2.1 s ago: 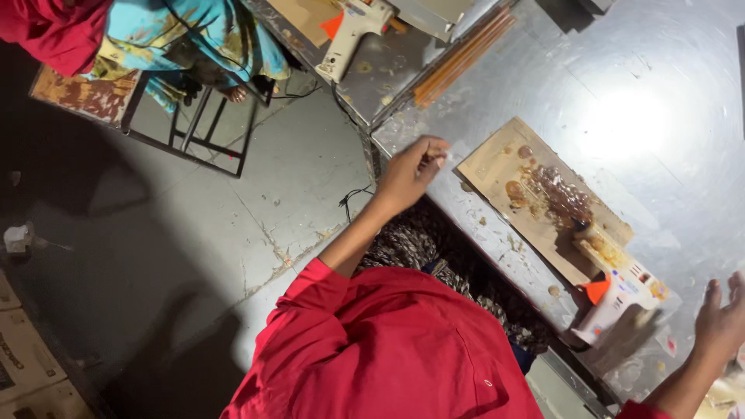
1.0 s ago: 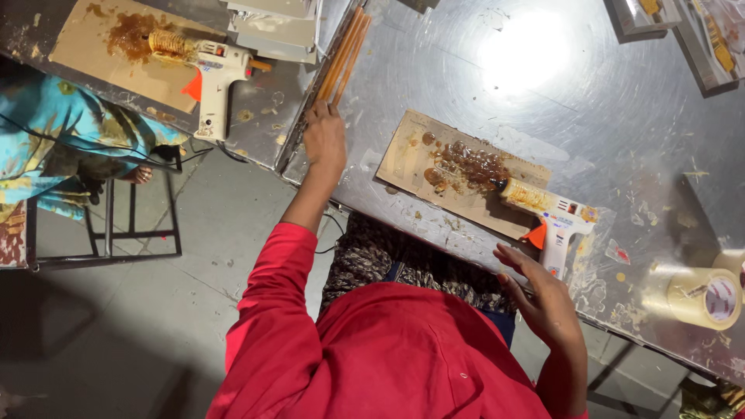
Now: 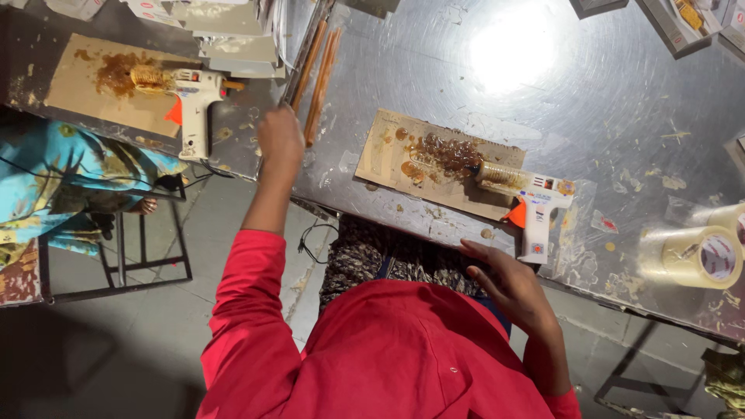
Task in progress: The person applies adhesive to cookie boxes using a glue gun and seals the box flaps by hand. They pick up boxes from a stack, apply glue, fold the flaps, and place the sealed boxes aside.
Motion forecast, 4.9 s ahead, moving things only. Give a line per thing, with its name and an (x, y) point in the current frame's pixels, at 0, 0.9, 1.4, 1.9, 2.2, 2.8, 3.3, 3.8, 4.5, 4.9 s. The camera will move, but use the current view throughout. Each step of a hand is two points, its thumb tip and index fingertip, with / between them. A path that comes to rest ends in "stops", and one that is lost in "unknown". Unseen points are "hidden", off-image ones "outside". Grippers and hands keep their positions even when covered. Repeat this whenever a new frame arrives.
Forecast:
long amber glue stick: (305, 68) (300, 69) (541, 261) (578, 242) (592, 256) (622, 272) (650, 261) (613, 251) (609, 247) (604, 243)
left hand: (290, 115)/(285, 111) (298, 124)/(285, 122) (451, 230)/(452, 234) (503, 238)/(499, 233) (520, 230)/(517, 242) (513, 241)/(505, 248) (518, 246)/(510, 246) (523, 250)/(513, 248) (522, 246)/(512, 247) (519, 238)/(517, 248)
right hand: (471, 269)/(468, 243) (474, 273)/(471, 244) (489, 260)/(486, 231) (556, 236)/(554, 235) (571, 257)/(562, 244) (600, 273)/(601, 251) (613, 255)/(610, 232) (591, 242)/(581, 239) (573, 233)/(580, 228) (571, 229)/(579, 223)

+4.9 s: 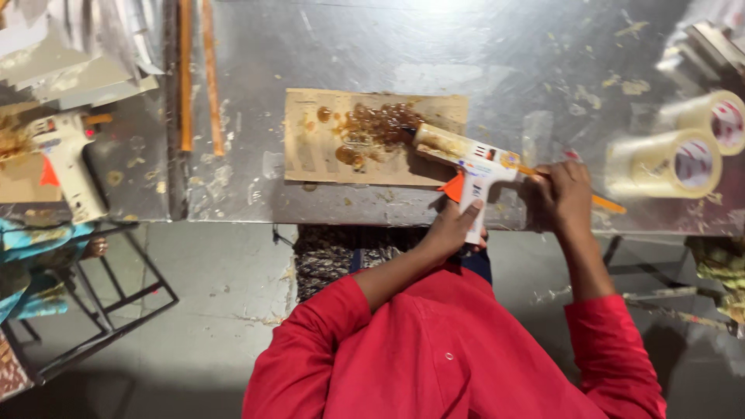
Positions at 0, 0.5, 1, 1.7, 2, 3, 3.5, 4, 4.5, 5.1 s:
white glue gun with orange trigger: (477, 163) (469, 198) (453, 253) (453, 253) (453, 253) (453, 253) (453, 253) (502, 169) (514, 199) (415, 250)
long amber glue stick: (568, 187) (571, 205) (571, 205) (571, 205) (571, 205) (571, 205) (571, 205) (614, 188) (693, 198) (627, 244)
white printed cookie box: hidden hidden outside outside (389, 348) (367, 286) (357, 253) (353, 252) (344, 254) (338, 269)
left hand: (480, 202)/(481, 210) (449, 231)/(448, 204) (213, 140)/(192, 104) outside (333, 187)/(352, 195) (317, 192)/(318, 184) (348, 235)/(284, 204) (353, 245)/(283, 232) (353, 221)/(303, 195) (367, 216)/(323, 182)
right hand: (533, 178)/(540, 170) (537, 216)/(587, 173) (376, 243)/(368, 230) (458, 190)/(449, 165) (421, 180)/(383, 148) (417, 185)/(394, 181) (453, 206)/(461, 170) (474, 206)/(483, 192) (498, 231)/(505, 188) (444, 266)/(436, 229)

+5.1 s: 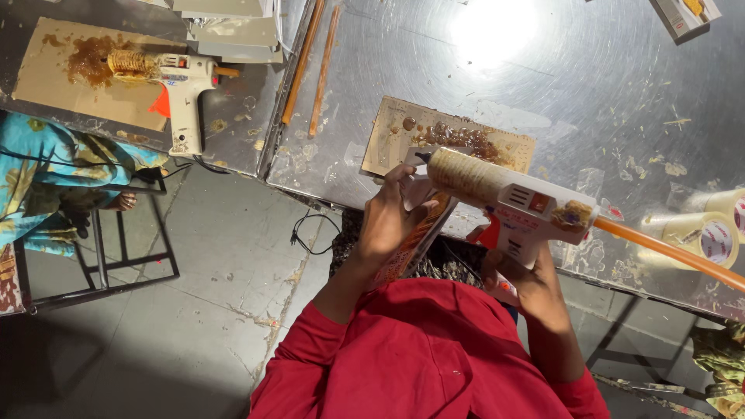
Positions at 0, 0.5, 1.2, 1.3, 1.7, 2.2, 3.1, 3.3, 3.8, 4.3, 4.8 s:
white glue gun with orange trigger: (521, 204) (521, 202) (537, 199) (544, 199) (541, 197) (523, 194) (548, 170) (541, 174) stops
long amber glue stick: (675, 253) (676, 251) (684, 252) (687, 253) (685, 249) (674, 239) (653, 181) (626, 200) stops
white printed cookie box: (413, 233) (417, 231) (424, 219) (426, 218) (425, 217) (421, 220) (442, 216) (471, 246) (475, 258) (486, 269) (487, 266)
left hand: (431, 204)/(404, 164) (436, 206)/(408, 166) (430, 204)/(410, 166) (435, 204)/(409, 165) (437, 202)/(409, 164) (423, 198)/(411, 161) (446, 196)/(400, 147) (469, 210)/(427, 158) (452, 198)/(439, 174) (471, 208)/(470, 163) (472, 209)/(455, 158)
right hand: (497, 257)/(496, 223) (495, 250)/(496, 213) (508, 247)/(512, 218) (514, 246)/(524, 216) (513, 241)/(523, 214) (500, 246)/(505, 219) (552, 192)/(555, 201) (570, 189)/(584, 173) (525, 211)/(547, 182) (522, 231)/(512, 193) (534, 222)/(543, 200)

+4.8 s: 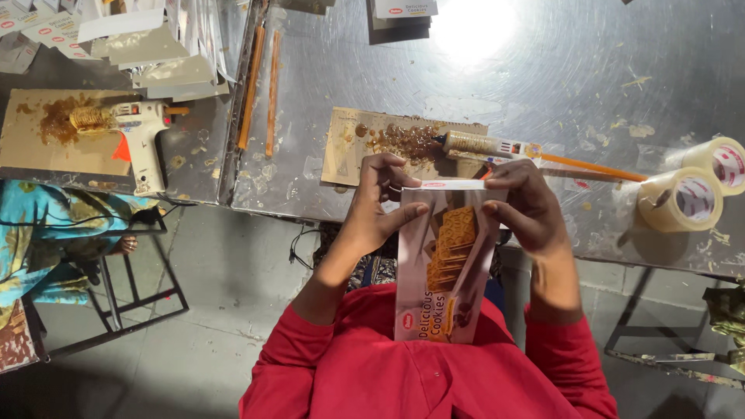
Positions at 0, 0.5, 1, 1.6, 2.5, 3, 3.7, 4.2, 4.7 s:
white glue gun with orange trigger: (495, 149) (495, 149) (495, 149) (495, 149) (495, 149) (495, 149) (495, 149) (507, 158) (507, 171)
long amber glue stick: (592, 168) (592, 168) (592, 168) (592, 168) (592, 168) (592, 168) (592, 168) (646, 164) (631, 188)
white printed cookie box: (445, 261) (477, 193) (637, 65) stops
white printed cookie box: (120, 12) (120, 12) (120, 12) outside (398, 226) (387, 254) (370, 234) (363, 224) (368, 225)
left hand: (423, 207)/(398, 161) (396, 184)/(362, 143) (220, 128)/(209, 115) outside (346, 226)/(328, 182) (333, 195)/(338, 192) (354, 223)/(301, 194) (362, 217)/(309, 194) (373, 199)/(332, 174)
right hand: (484, 210)/(490, 188) (490, 214)/(507, 188) (653, 122)/(667, 105) (534, 179)/(531, 164) (429, 210)/(455, 151) (425, 187)/(408, 178) (488, 193)/(498, 160) (493, 200)/(490, 188) (487, 223)/(490, 188)

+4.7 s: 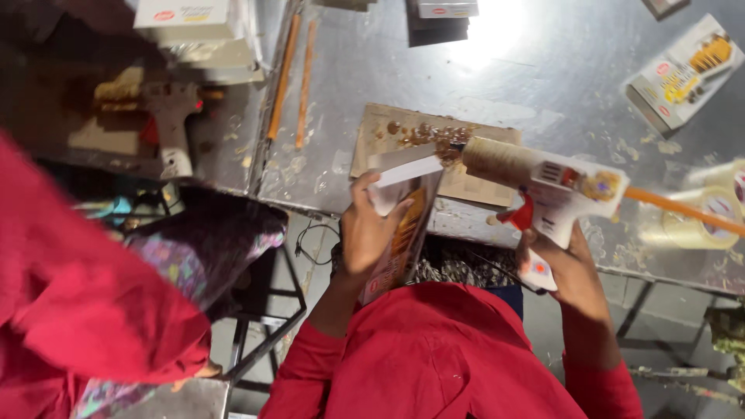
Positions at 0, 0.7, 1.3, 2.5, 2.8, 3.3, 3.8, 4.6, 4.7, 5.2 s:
white glue gun with orange trigger: (552, 184) (504, 195) (510, 192) (551, 185) (544, 192) (553, 177) stops
long amber glue stick: (693, 213) (654, 227) (656, 227) (683, 229) (645, 205) (654, 188) stops
white printed cookie box: (399, 227) (399, 238) (405, 235) (400, 226) (425, 247) (454, 280) (446, 292) (446, 264) (447, 254) (733, 74)
left hand: (407, 201)/(368, 173) (416, 205)/(388, 168) (418, 203)/(391, 167) (422, 199)/(388, 163) (428, 207)/(382, 163) (431, 199)/(415, 176) (435, 208)/(429, 154) (424, 206)/(402, 150) (417, 198)/(378, 140) (373, 180)/(361, 159)
right hand: (527, 236)/(531, 199) (486, 248)/(482, 217) (491, 248)/(490, 212) (528, 230)/(538, 208) (554, 211)/(569, 205) (496, 207)/(518, 186) (490, 218)/(485, 172) (455, 270)/(483, 217) (440, 279)/(462, 229) outside

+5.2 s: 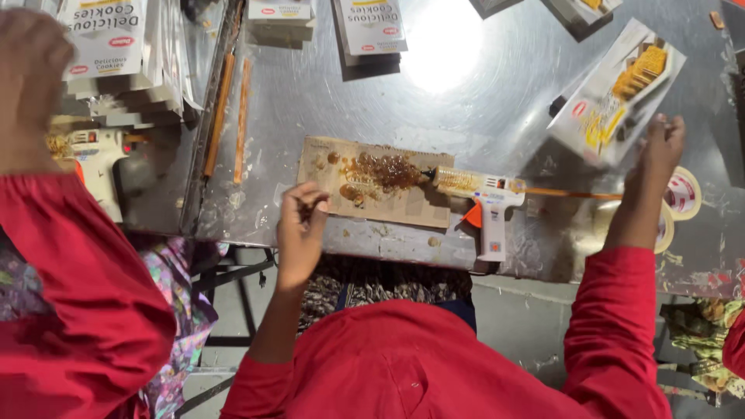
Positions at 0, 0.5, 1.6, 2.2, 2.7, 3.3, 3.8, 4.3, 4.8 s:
white glue gun with orange trigger: (489, 192) (472, 190) (479, 195) stops
long amber glue stick: (576, 196) (577, 188) (551, 220) (547, 224) (522, 216) stops
white printed cookie box: (617, 93) (557, 79) stops
white printed cookie box: hidden hidden hidden (97, 40) (300, 210) (352, 256) (345, 250) (343, 257) (338, 281)
left hand: (325, 208)/(312, 188) (504, 281)/(513, 254) (495, 278)/(492, 261) (108, 77)/(103, 67) (263, 167)/(263, 149) (271, 272)/(246, 213) (324, 235)/(265, 206) (278, 221)/(289, 193) (282, 223)/(275, 208)
right hand: (669, 118)/(655, 124) (555, 197)/(555, 185) (544, 209)/(543, 201) (546, 226)/(549, 217) (439, 195)/(425, 173) (393, 227)/(406, 188) (367, 200)/(367, 184) (371, 182)/(363, 176) (366, 219)/(361, 210)

